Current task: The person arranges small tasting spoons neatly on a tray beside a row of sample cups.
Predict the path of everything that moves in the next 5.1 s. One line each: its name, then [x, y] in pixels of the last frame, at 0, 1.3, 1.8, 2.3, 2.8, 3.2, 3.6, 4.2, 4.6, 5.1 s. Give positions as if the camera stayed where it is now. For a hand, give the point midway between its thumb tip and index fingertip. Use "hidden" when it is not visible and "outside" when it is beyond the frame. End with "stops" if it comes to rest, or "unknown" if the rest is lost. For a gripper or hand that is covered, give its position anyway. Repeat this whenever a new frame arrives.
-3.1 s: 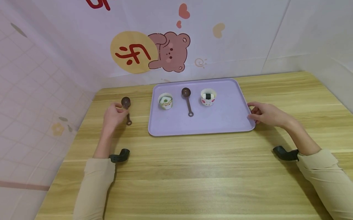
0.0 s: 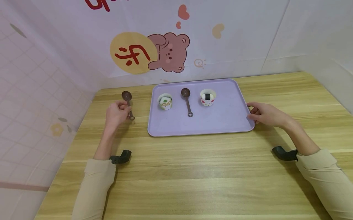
small brown plastic spoon: [129, 105] [139, 99] [143, 97] [147, 96] [151, 94] [153, 93] [156, 93] [161, 91] [165, 90] [170, 89]
left hand: [129, 106] [138, 100] [143, 98] [147, 97] [151, 95] [153, 94] [157, 94] [162, 92] [165, 91] [171, 90]

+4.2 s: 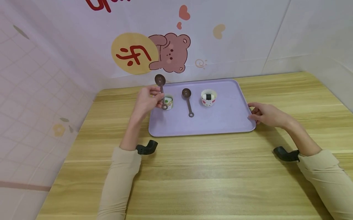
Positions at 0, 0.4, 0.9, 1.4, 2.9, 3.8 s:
small brown plastic spoon: [162, 91] [166, 90] [171, 89] [177, 88] [196, 86] [205, 86]
left hand: [163, 93] [166, 92] [172, 90] [178, 89] [197, 88] [207, 87]

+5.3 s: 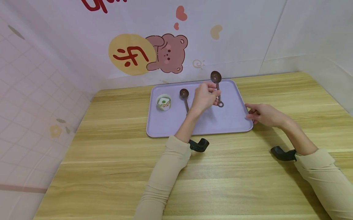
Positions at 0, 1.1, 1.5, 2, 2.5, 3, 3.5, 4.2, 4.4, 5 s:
small brown plastic spoon: [218, 88] [223, 92] [225, 93] [227, 95] [227, 96] stops
left hand: [221, 89] [225, 92] [227, 93] [229, 95] [230, 97] [232, 99] [231, 101] [232, 102] [231, 102] [229, 100]

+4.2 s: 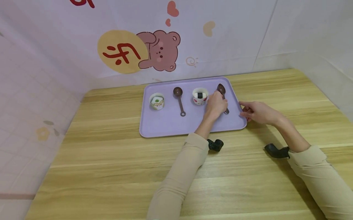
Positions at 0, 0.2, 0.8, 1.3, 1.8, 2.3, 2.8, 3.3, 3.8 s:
left hand: [226, 100] [226, 100] [224, 98] [223, 96] [221, 94] [221, 95] [223, 95] [226, 95] [227, 96]

